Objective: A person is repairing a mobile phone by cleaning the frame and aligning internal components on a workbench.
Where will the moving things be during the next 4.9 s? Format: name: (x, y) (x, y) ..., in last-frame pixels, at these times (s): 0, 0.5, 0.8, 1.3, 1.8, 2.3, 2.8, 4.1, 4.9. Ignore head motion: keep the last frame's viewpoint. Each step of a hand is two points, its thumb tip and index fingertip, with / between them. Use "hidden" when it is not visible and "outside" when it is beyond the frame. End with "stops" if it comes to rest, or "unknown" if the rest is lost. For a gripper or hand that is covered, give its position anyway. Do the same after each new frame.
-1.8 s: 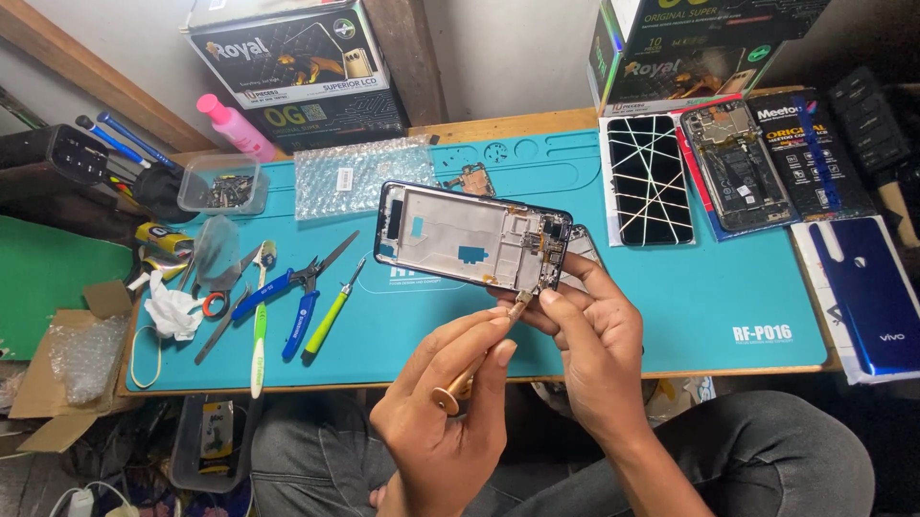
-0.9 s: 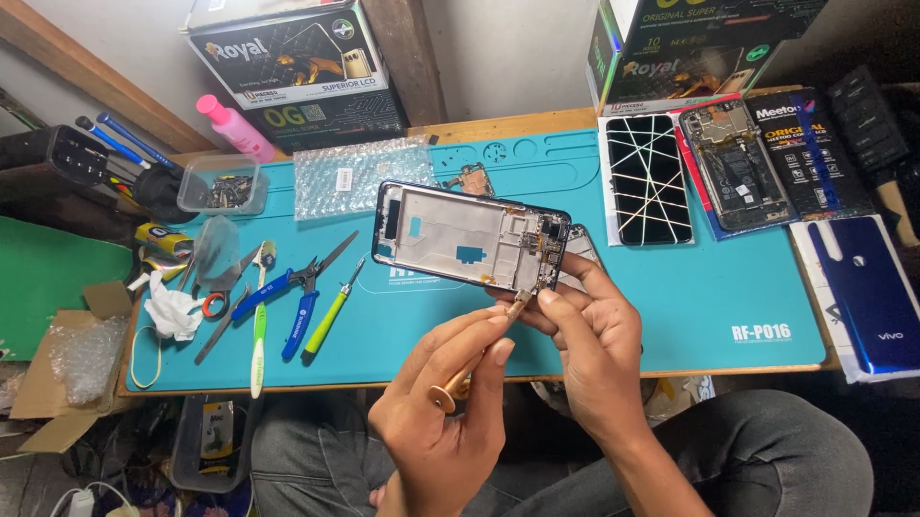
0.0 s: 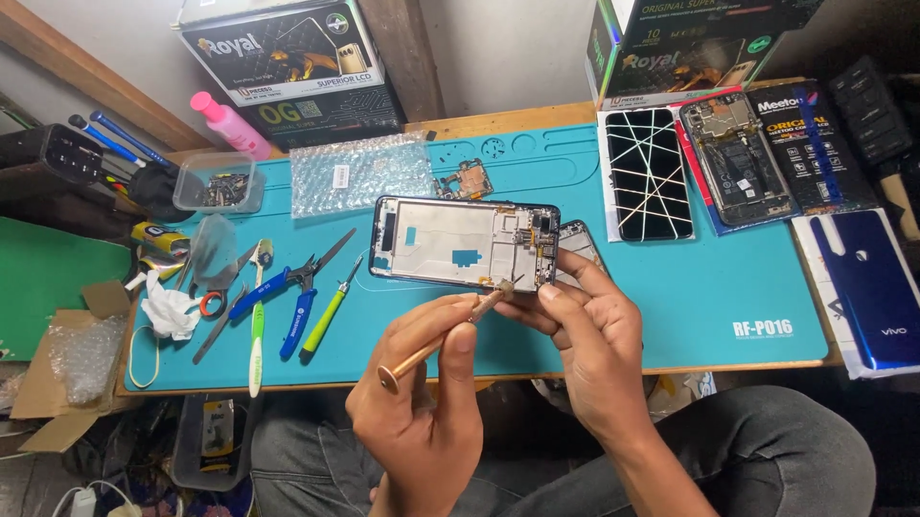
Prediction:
silver phone frame with blue edge: (464, 244) (494, 354) (501, 367) (485, 350) (488, 345) (483, 343) (482, 354) (479, 367) (506, 337)
copper precision screwdriver: (444, 335) (402, 267) (440, 283) (450, 285) (452, 287) (445, 284) (455, 288) (436, 278) (409, 280)
left hand: (463, 333)/(462, 312) (457, 286)/(442, 256) (478, 289)/(475, 263) (481, 280)/(485, 270) (485, 281)/(490, 268) (487, 279)/(488, 273) (490, 284)/(495, 277) (469, 275)/(469, 280) (431, 273)/(439, 271)
right hand: (547, 287)/(546, 249) (539, 267)/(510, 297) (525, 278)/(495, 278) (498, 300)/(487, 261) (498, 305)/(492, 253) (494, 304)/(482, 252) (494, 311)/(487, 259) (493, 319)/(483, 274) (533, 289)/(532, 249)

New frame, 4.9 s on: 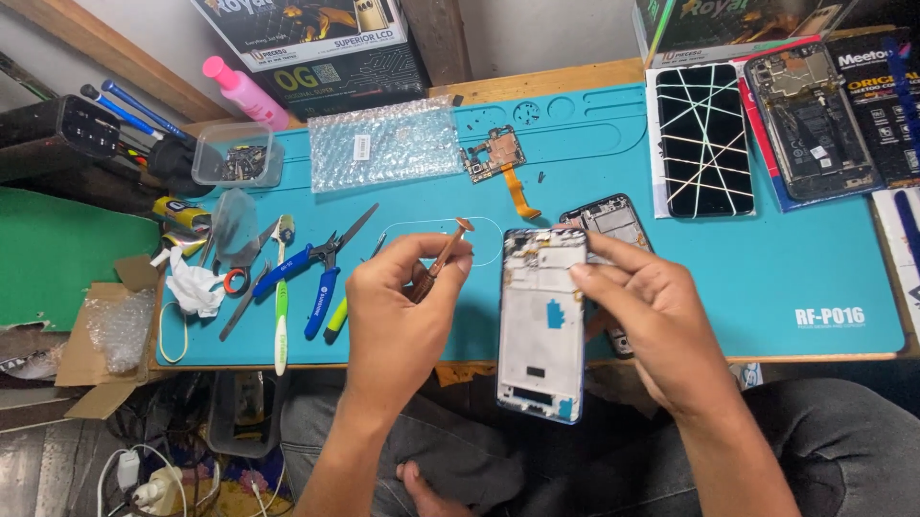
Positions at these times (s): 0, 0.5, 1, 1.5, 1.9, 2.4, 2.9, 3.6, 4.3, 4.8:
silver phone frame with blue edge: (542, 323) (558, 307) (524, 330) (526, 339) (530, 350) stops
copper precision screwdriver: (438, 263) (438, 278) (435, 250) (449, 250) (448, 243) (444, 243) (444, 243) (447, 247) (453, 248) (443, 247)
left hand: (463, 255)/(471, 253) (457, 281)/(455, 272) (420, 239)/(439, 240) (449, 245)/(461, 244) (440, 223)/(454, 233) (440, 229)/(455, 239) stops
right hand: (575, 273)/(572, 227) (602, 259)/(606, 215) (551, 290)/(528, 237) (548, 295)/(524, 242) (552, 302)/(520, 255) (551, 304)/(521, 257) (552, 302)/(522, 254) (558, 298)/(531, 254) (560, 300)/(530, 263) (556, 301)/(525, 255)

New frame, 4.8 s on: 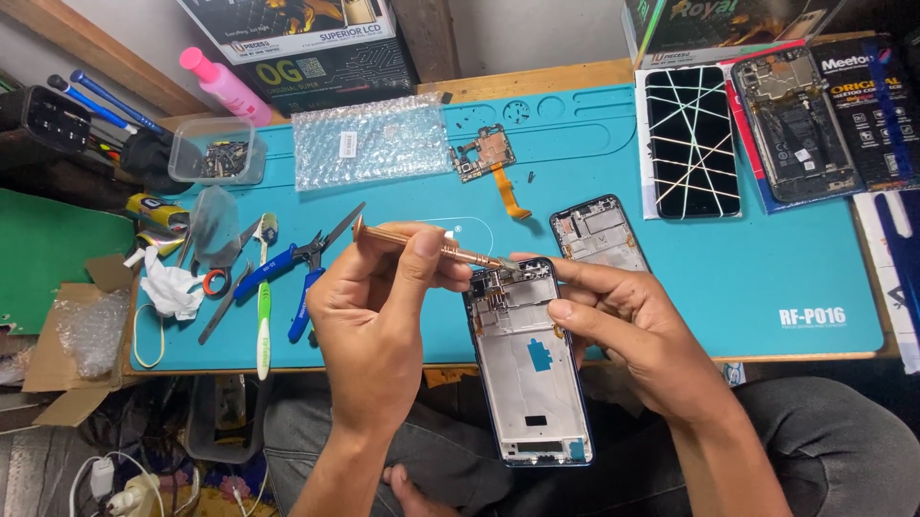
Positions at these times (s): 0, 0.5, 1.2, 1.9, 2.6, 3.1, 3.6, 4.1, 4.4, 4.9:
silver phone frame with blue edge: (526, 359) (523, 353) (521, 355) (549, 323) (532, 342) (533, 350) stops
copper precision screwdriver: (436, 250) (437, 250) (438, 252) (421, 282) (444, 289) (500, 294) (514, 302) stops
left hand: (431, 237)/(446, 242) (436, 239)/(452, 244) (422, 239)/(439, 241) (446, 292)/(450, 280) (490, 270)/(492, 269) (517, 272)/(539, 258) (520, 274)/(542, 266) (530, 269)/(544, 264) (529, 272)/(545, 268) (523, 272)/(543, 266)
right hand: (549, 305)/(518, 257) (549, 303)/(515, 256) (546, 305)/(512, 258) (584, 270)/(563, 231) (558, 287)/(549, 243) (544, 294)/(517, 240) (545, 296)/(517, 246) stops

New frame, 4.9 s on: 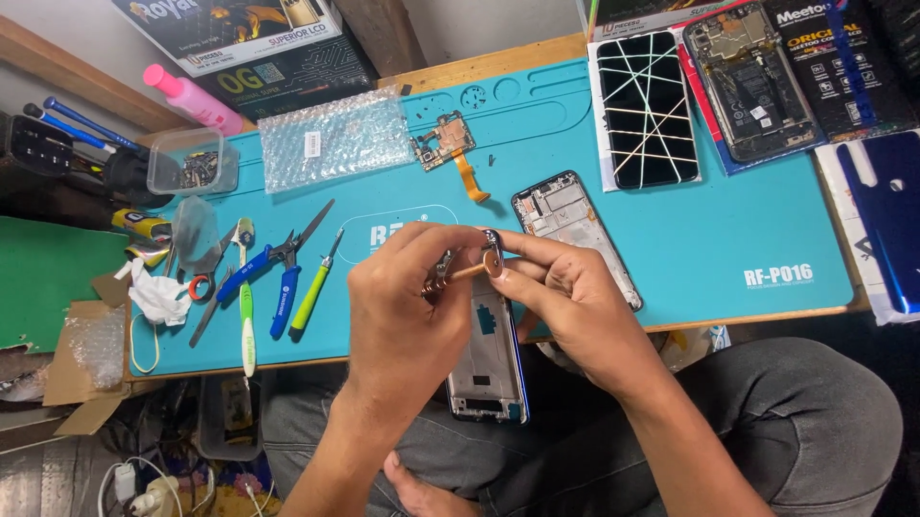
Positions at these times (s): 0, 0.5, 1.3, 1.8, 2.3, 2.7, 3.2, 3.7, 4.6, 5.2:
silver phone frame with blue edge: (486, 329) (486, 329) (484, 332) (438, 280) (411, 265) (421, 253) (474, 167) (501, 143) (500, 143) (495, 150)
copper precision screwdriver: (457, 277) (466, 280) (441, 298) (314, 275) (313, 205) (325, 194) (293, 257) (449, 304) stops
left hand: (465, 250)/(483, 242) (468, 255)/(484, 237) (446, 263)/(462, 221) (401, 267)/(409, 268) (392, 229)/(390, 216) (406, 218)/(397, 206) (240, 231)/(329, 235) (477, 296)/(475, 273) stops
right hand: (492, 273)/(471, 228) (499, 273)/(479, 229) (497, 272)/(476, 230) (506, 260)/(501, 207) (499, 291)/(514, 230) (491, 284)/(521, 216) (517, 240)/(546, 187) (534, 236)/(576, 180) (532, 240)/(573, 184) (522, 244)/(560, 181)

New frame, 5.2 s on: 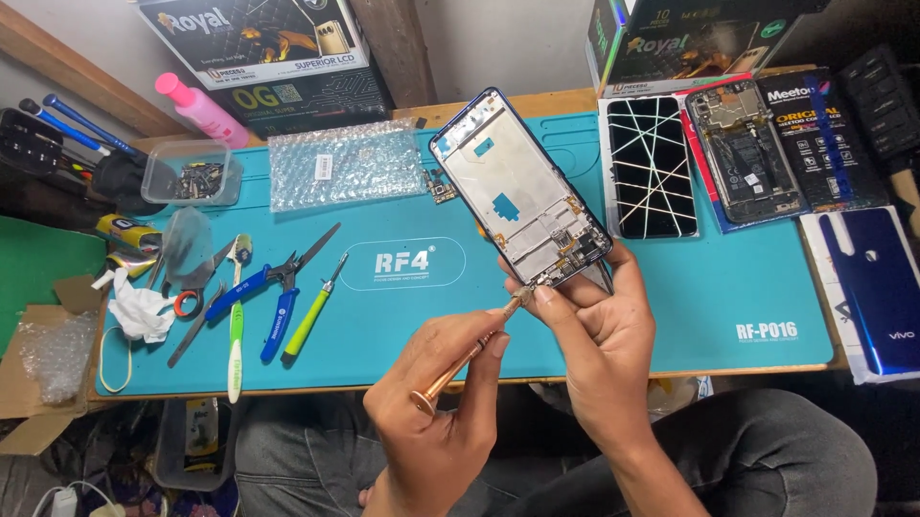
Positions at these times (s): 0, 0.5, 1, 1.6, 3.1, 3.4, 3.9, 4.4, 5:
silver phone frame with blue edge: (517, 195) (517, 196) (518, 196) (509, 203) (479, 358) (496, 327) (506, 334) (512, 348) (506, 342)
copper precision screwdriver: (473, 349) (475, 351) (479, 353) (474, 335) (408, 314) (427, 332) (381, 305) (430, 318) (412, 312)
left hand: (500, 339)/(499, 321) (504, 340)/(504, 322) (505, 342)/(509, 324) (494, 330)/(498, 313) (436, 320)/(447, 319) (465, 322)/(477, 335) (397, 297)/(415, 283) (459, 306)/(461, 291) (438, 301)/(451, 288)
right hand: (539, 289)/(576, 230) (548, 289)/(579, 230) (552, 289)/(581, 229) (540, 287)/(555, 231) (549, 281)/(509, 293) (525, 285)/(525, 245) (519, 290)/(516, 252) (516, 297)/(511, 260) (512, 298)/(507, 262)

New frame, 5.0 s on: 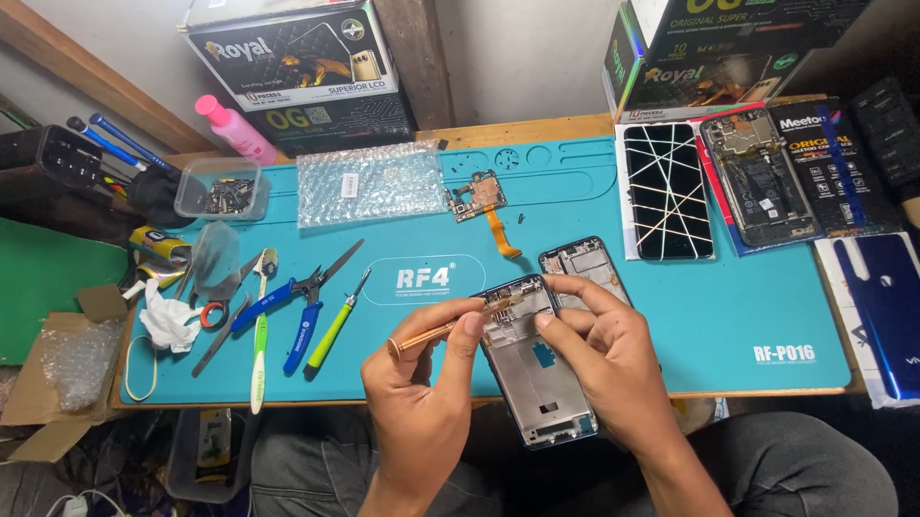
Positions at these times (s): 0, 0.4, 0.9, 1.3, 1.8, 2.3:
silver phone frame with blue edge: (532, 359) (528, 357) (528, 357) (489, 357) (466, 347) (462, 345)
copper precision screwdriver: (447, 329) (450, 334) (417, 331) (306, 338) (226, 309) (227, 285)
left hand: (473, 318)/(484, 306) (476, 326)/(482, 313) (436, 324)/(445, 309) (305, 359)/(304, 334) (224, 334)/(224, 310) (231, 285)/(231, 266)
right hand: (540, 316)/(533, 281) (541, 316)/(535, 282) (540, 313)/(534, 278) (497, 325)/(506, 273) (470, 318)/(491, 258) (470, 315)/(483, 253)

